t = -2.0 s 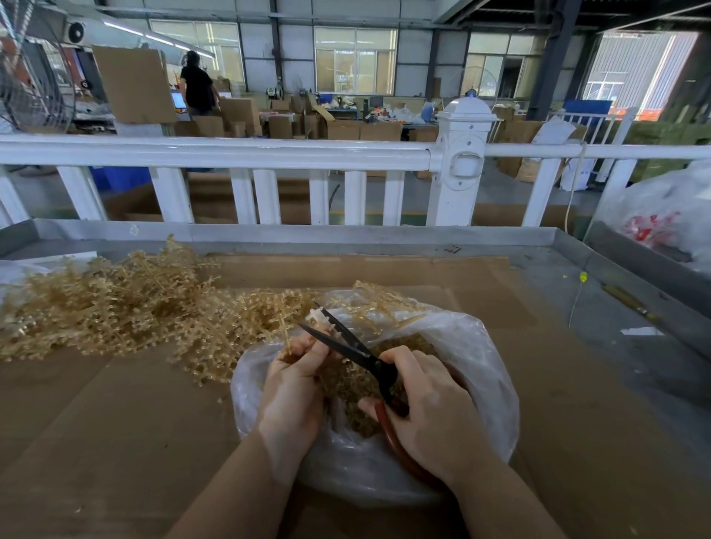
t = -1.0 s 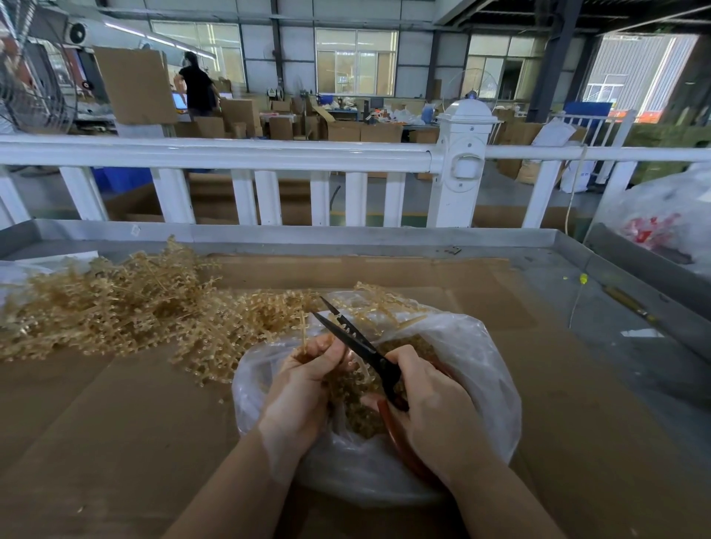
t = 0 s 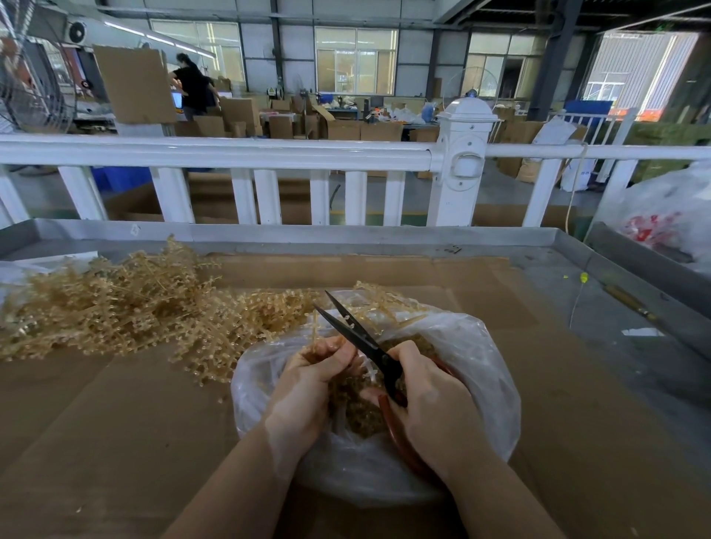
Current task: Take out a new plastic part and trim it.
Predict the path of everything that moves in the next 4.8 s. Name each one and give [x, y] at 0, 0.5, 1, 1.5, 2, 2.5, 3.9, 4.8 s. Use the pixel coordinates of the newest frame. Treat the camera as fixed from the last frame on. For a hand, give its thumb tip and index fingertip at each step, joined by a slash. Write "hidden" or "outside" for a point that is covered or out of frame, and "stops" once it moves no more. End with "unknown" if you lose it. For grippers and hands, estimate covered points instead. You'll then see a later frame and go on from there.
golden branched plastic part: [340, 353] [335, 353] [336, 355] [335, 352] [317, 345] [317, 343] [304, 325] [296, 316]
left hand: [359, 354]/[367, 351] [342, 343]/[348, 340] [344, 345]/[351, 337] [342, 343]/[353, 339] [327, 338]/[330, 325] [311, 325]/[326, 315] [324, 344]/[324, 333] [313, 337]/[307, 328]
right hand: [369, 376]/[382, 359] [360, 388]/[378, 365] [356, 388]/[377, 367] [358, 388]/[379, 366] [368, 381]/[389, 353] [366, 385]/[387, 354] [360, 399]/[378, 364] [360, 400]/[376, 367]

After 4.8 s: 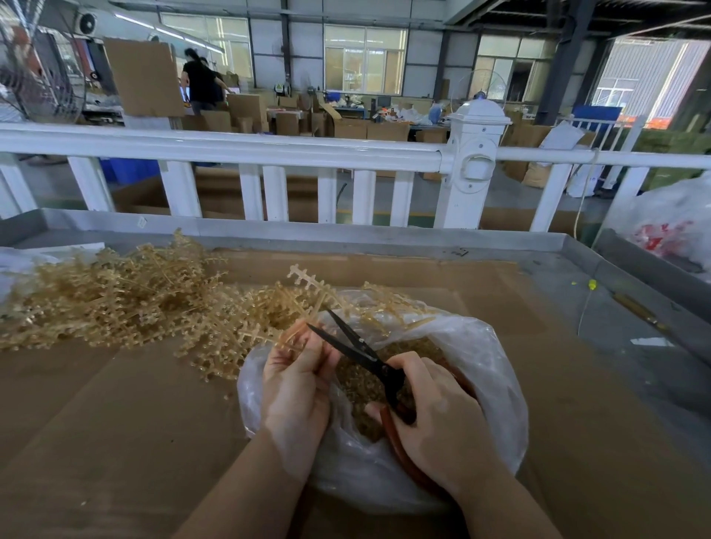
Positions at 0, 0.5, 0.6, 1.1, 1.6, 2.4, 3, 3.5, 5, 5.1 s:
golden branched plastic part: [304, 315] [317, 316] [317, 316] [320, 316] [317, 317] [316, 319] [321, 317] [319, 318] [313, 320] [311, 319]
left hand: [320, 337]/[315, 327] [330, 342]/[327, 331] [331, 343]/[326, 330] [334, 343]/[328, 331] [336, 344]/[331, 332] [340, 351]/[332, 333] [345, 354]/[333, 334] [340, 348]/[336, 331] [315, 328]/[320, 325] [315, 328]/[320, 325]

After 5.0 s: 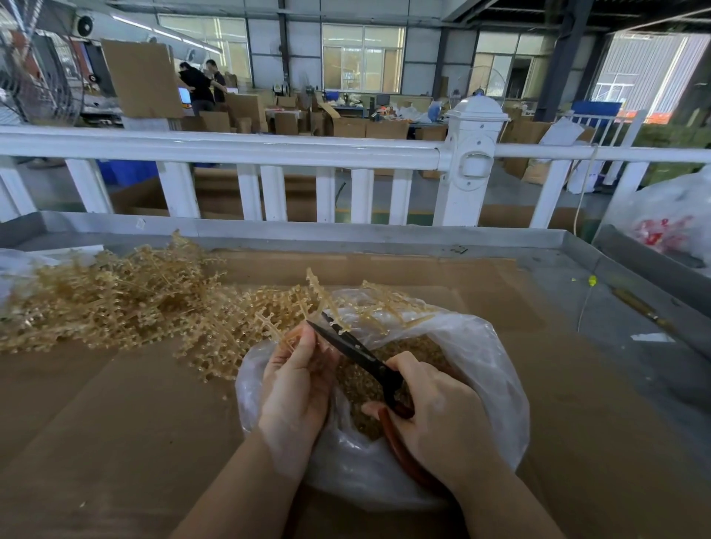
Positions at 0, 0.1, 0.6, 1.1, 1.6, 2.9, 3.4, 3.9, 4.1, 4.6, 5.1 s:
golden branched plastic part: [311, 319] [310, 319] [307, 324] [313, 340] [314, 341] [319, 338] stops
left hand: [314, 327]/[319, 324] [314, 327]/[318, 324] [318, 332]/[322, 324] [326, 342]/[331, 337] [330, 346]/[330, 334] [338, 353]/[344, 339] [338, 349]/[339, 330] [335, 348]/[337, 328] [338, 347]/[337, 334] [337, 345]/[337, 326] [337, 345]/[338, 332]

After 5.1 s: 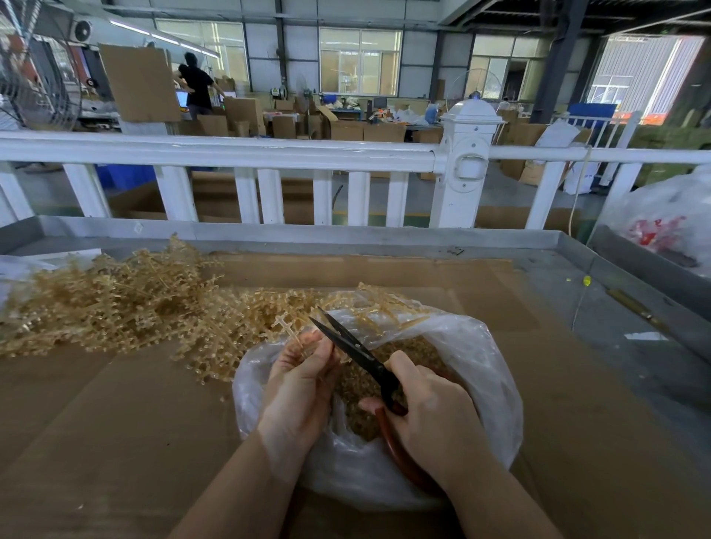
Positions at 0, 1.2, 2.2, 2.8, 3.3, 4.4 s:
golden branched plastic part: [315, 339] [315, 339] [305, 339] [316, 341] [314, 345] [333, 347]
left hand: [333, 346]/[334, 333] [334, 348]/[333, 333] [321, 336]/[321, 329] [327, 343]/[329, 330] [324, 347]/[327, 329] [345, 344]/[354, 334]

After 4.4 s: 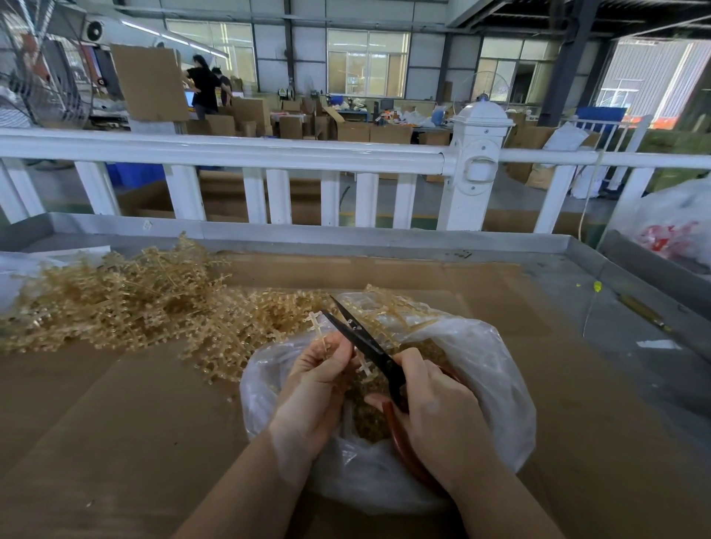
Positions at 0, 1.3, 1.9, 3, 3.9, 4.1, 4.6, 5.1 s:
golden branched plastic part: [341, 349] [347, 346] [346, 337] [329, 322] [337, 324] [337, 325] [339, 330] [341, 332]
left hand: [354, 347]/[362, 336] [358, 350]/[368, 343] [341, 346]/[352, 326] [326, 342]/[323, 328] [338, 344]/[334, 328] [339, 347]/[333, 328] [342, 348]/[332, 323] [345, 347]/[334, 325]
right hand: [368, 390]/[389, 364] [372, 382]/[390, 361] [373, 387]/[394, 361] [365, 404]/[384, 372] [360, 405]/[386, 379] [361, 404]/[390, 380] [372, 391]/[395, 364] [375, 390]/[393, 368]

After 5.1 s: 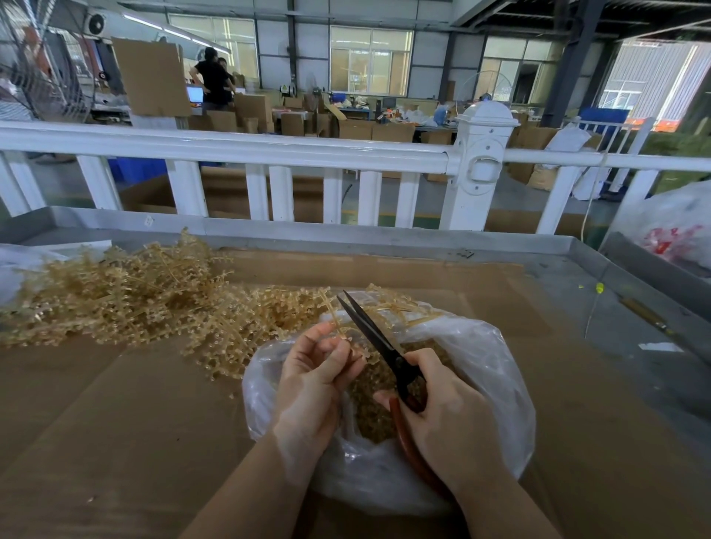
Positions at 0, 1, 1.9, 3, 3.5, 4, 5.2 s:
golden branched plastic part: [344, 330] [347, 326] [346, 330] [343, 327] [358, 334] [362, 338] [361, 341]
left hand: [348, 345]/[337, 324] [345, 348]/[343, 332] [347, 350]/[353, 340] [340, 347]/[345, 333] [359, 354]/[367, 344] [361, 348]/[372, 342] [358, 353]/[358, 349]

